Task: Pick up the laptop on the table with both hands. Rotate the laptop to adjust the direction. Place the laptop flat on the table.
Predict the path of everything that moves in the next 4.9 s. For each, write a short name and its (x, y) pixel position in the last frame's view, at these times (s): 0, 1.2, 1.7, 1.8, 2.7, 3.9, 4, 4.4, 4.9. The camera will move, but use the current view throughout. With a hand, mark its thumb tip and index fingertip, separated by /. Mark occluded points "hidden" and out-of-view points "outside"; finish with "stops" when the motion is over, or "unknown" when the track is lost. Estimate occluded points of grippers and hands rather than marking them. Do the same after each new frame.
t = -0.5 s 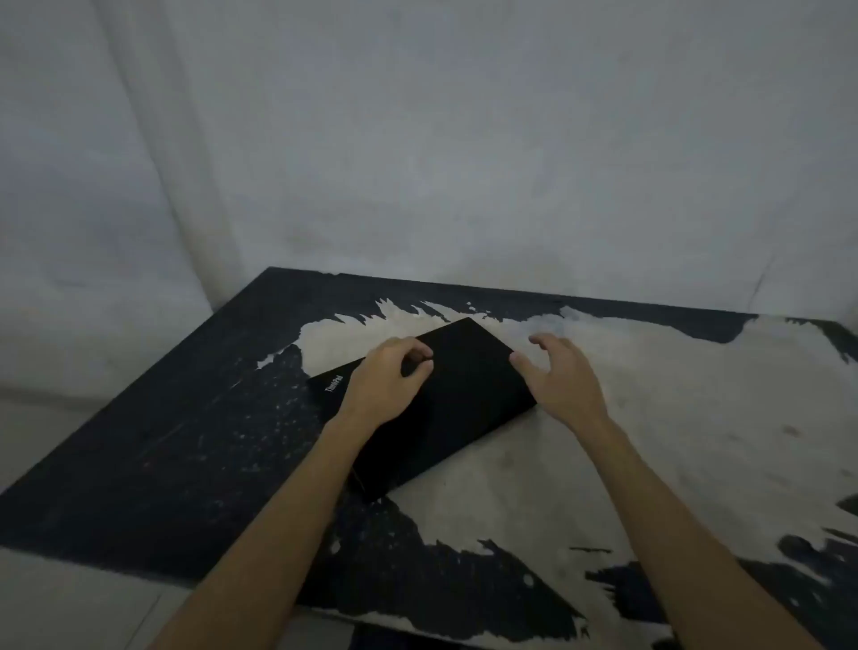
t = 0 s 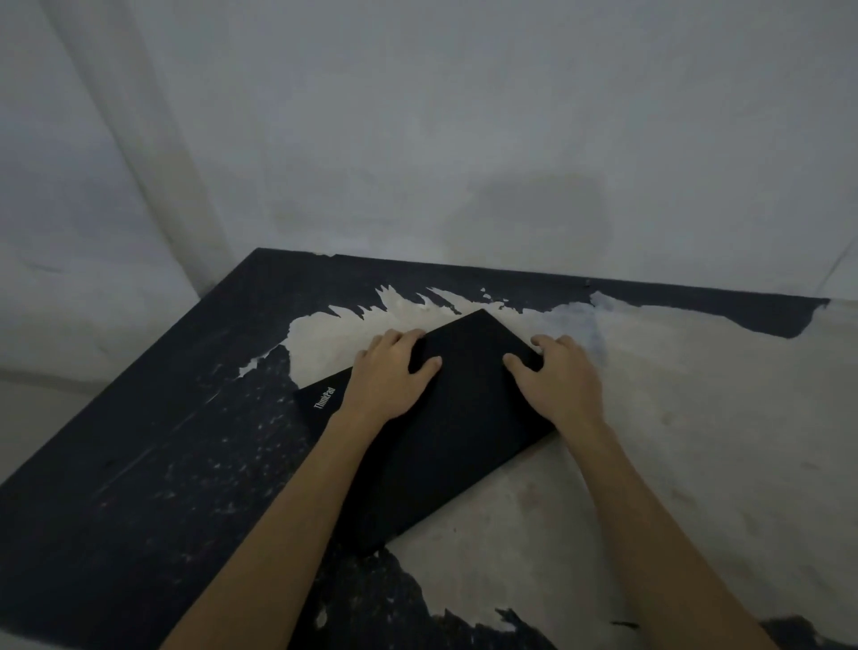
black ThinkPad laptop: (429, 418) (434, 409) (492, 367) (505, 367) (503, 405) (497, 303) (509, 309) (527, 343) (523, 352)
left hand: (437, 355)/(421, 328) (425, 290)/(416, 326) (423, 285)/(436, 305) (439, 282)/(448, 298) (472, 258)/(421, 299) (376, 260)/(395, 295) (394, 267)/(410, 290) (435, 303)/(418, 338) (433, 317)/(429, 332)
right hand: (507, 351)/(534, 340) (521, 312)/(541, 295) (553, 298)/(564, 279) (567, 295)/(569, 275) (539, 306)/(530, 277) (578, 291)/(632, 264) (591, 291)/(637, 268) (607, 321)/(616, 304) (598, 334)/(604, 335)

